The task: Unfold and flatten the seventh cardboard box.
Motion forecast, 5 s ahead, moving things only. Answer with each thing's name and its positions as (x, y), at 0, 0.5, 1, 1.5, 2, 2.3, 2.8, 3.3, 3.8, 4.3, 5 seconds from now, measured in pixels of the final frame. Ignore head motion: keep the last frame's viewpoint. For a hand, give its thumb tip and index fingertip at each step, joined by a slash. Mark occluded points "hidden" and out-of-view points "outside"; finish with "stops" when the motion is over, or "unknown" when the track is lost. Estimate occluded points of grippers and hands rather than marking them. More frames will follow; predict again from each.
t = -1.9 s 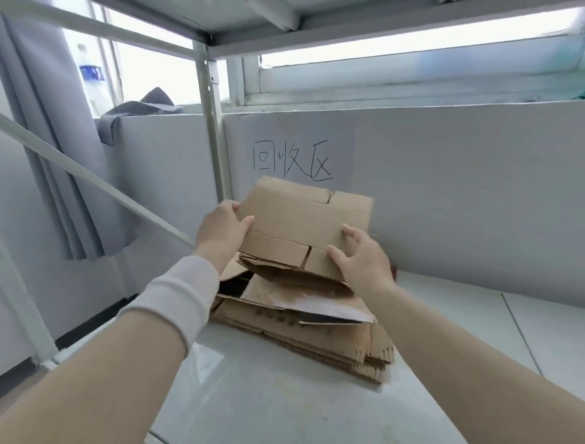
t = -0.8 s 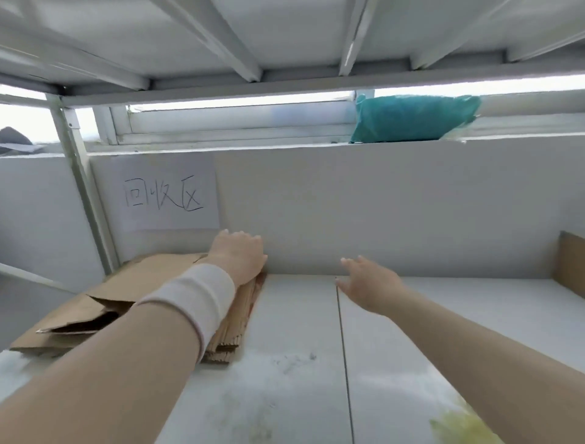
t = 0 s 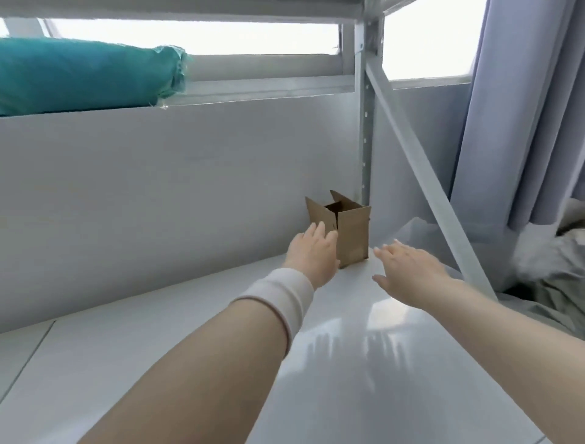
small ribbed cardboard box: (344, 233) (342, 238) (189, 262) outside outside outside outside outside outside outside outside
strip of clear packing tape: hidden hidden (157, 350) hidden hidden hidden hidden outside outside hidden outside
left hand: (337, 251)/(333, 228) (342, 209)/(341, 207) (67, 171)/(94, 168) unknown
right hand: (371, 269)/(374, 245) (373, 249)/(377, 222) (166, 301)/(167, 261) unknown

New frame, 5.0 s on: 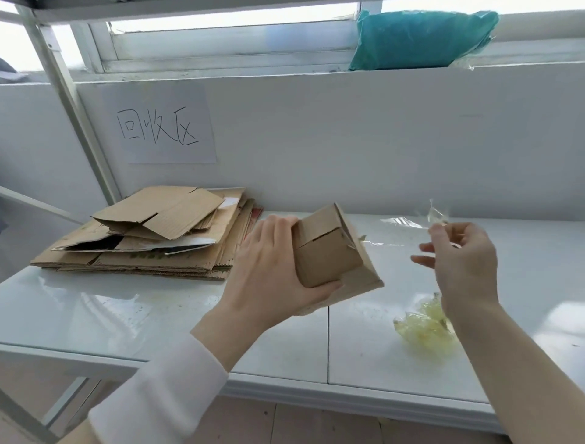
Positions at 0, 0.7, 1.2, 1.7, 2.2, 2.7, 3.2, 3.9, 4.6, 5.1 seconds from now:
small ribbed cardboard box: (322, 260) (343, 246) (353, 255) (342, 259) (330, 242) (319, 253) (298, 249) (275, 257) (274, 318) (276, 318)
strip of clear packing tape: (420, 220) (413, 306) (443, 248) (430, 305) hidden hidden hidden hidden hidden hidden
left hand: (342, 279)/(300, 226) (363, 258)/(308, 206) (373, 267)/(322, 215) (361, 267)/(309, 219) (359, 255)/(294, 207) (320, 270)/(279, 210) (260, 216)/(281, 164) (235, 211)/(218, 208) (272, 300)/(270, 275) (265, 294)/(256, 271)
right hand: (437, 221)/(437, 227) (437, 316)/(428, 322) (446, 251)/(465, 239) (421, 318)/(441, 302) (422, 263)/(433, 235) (352, 245)/(333, 259) (344, 224)/(341, 184) (333, 239)/(367, 223) (295, 317)/(303, 286) (301, 337)/(312, 297)

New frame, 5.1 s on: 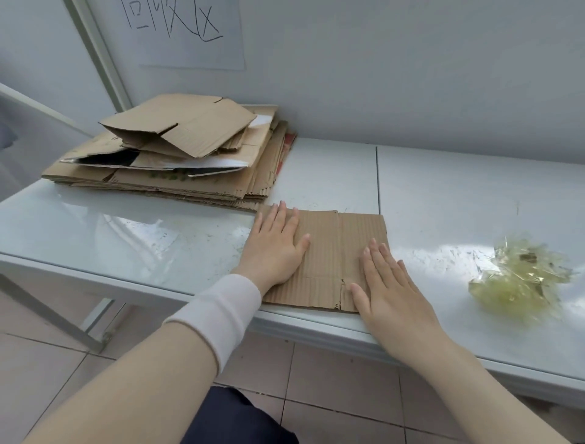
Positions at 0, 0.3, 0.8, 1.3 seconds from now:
small ribbed cardboard box: (320, 259) (319, 258) (253, 175) (184, 127)
left hand: (306, 231)/(294, 203) (278, 258)/(260, 229) (168, 160)/(163, 150) (140, 114)/(136, 128)
right hand: (359, 284)/(365, 238) (358, 288)/(375, 251) (306, 211)/(312, 194) (214, 134)/(227, 143)

